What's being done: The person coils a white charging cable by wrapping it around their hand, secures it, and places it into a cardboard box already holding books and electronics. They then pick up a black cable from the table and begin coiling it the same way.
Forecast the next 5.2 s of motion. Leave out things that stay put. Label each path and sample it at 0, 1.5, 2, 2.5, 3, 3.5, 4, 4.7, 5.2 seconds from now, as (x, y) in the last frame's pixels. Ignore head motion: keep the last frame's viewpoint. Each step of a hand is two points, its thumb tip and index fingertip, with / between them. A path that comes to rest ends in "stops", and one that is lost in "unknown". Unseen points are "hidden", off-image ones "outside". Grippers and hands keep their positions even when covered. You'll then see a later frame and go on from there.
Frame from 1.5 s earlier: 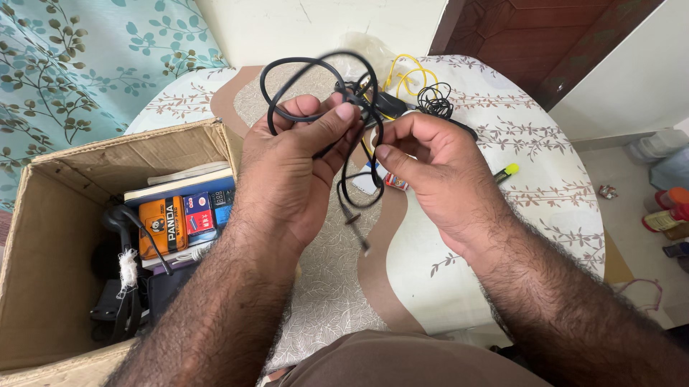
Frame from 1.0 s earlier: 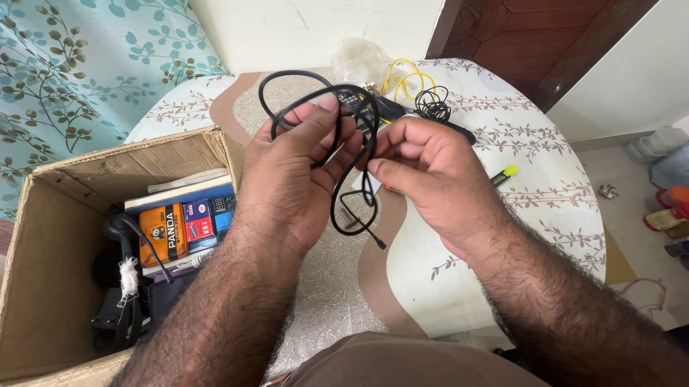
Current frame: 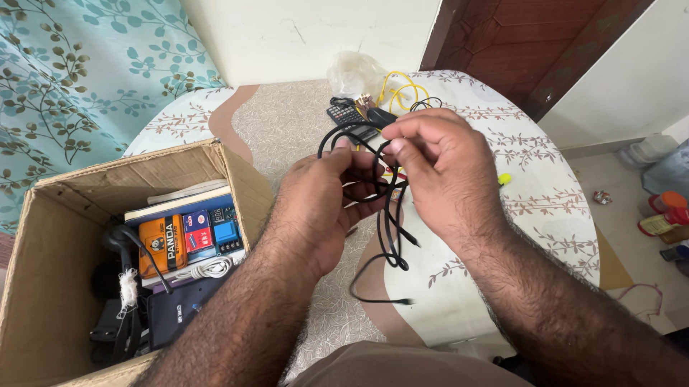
black cable: (382, 183) (362, 176) (361, 178) (360, 178) (347, 160) (321, 148) (312, 168) (314, 177) (315, 190)
left hand: (342, 145)/(366, 165) (343, 152)/(349, 154) (330, 146)/(338, 156) (329, 144)/(345, 147) (301, 130)/(321, 127) (262, 117)/(284, 108) (238, 117)/(257, 108) (237, 90)/(265, 70) (268, 70)/(303, 49)
right hand: (395, 143)/(387, 137) (369, 143)/(370, 158) (380, 130)/(385, 150) (367, 150)/(365, 155) (411, 113)/(408, 126) (432, 112)/(420, 124) (452, 119)/(439, 126) (418, 174)/(423, 156) (367, 196)/(359, 172)

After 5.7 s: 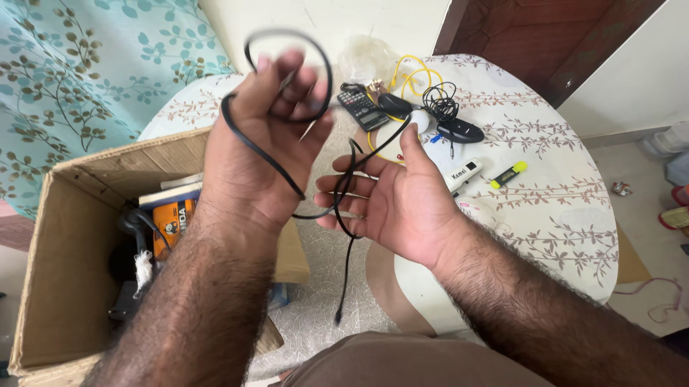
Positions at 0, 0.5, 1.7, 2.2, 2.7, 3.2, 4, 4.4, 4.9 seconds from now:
black cable: (328, 177) (361, 158) (343, 163) (344, 159) (325, 153) (339, 153) (353, 153) (364, 154) (375, 150)
left hand: (263, 61)/(294, 58) (298, 135)/(289, 131) (275, 138)/(296, 144) (231, 122)/(258, 118) (183, 108)/(216, 95) (238, 76)/(268, 60) (282, 81)/(318, 66) (286, 80)/(326, 68) (287, 130)/(297, 129)
right hand: (418, 122)/(340, 168) (449, 130)/(401, 153) (475, 139)/(463, 140) (490, 146)/(473, 145) (508, 160)/(490, 151) (479, 154)/(468, 173) (362, 180)/(352, 158) (370, 175)/(357, 167) (400, 163)/(384, 151)

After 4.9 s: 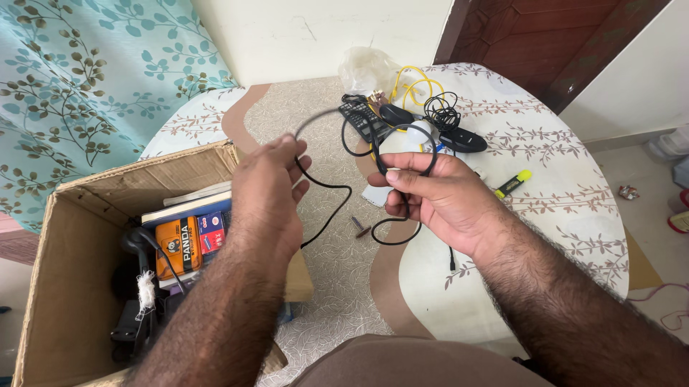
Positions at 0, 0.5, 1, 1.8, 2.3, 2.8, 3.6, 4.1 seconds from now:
black cable: (375, 161) (368, 160) (359, 181) (391, 142) (391, 138) (390, 145) (385, 175) (349, 169)
left hand: (285, 142)/(296, 141) (329, 138)/(328, 157) (317, 137)/(317, 154) (253, 131)/(271, 134) (234, 125)/(253, 129) (243, 131)/(258, 134) (380, 178)/(380, 165) (317, 155)/(334, 151)
right hand: (400, 173)/(384, 161) (389, 174)/(374, 162) (377, 207)/(364, 184) (470, 156)/(468, 152) (493, 147)/(493, 143) (491, 150)/(493, 145) (450, 119)/(442, 118) (409, 141)/(406, 132)

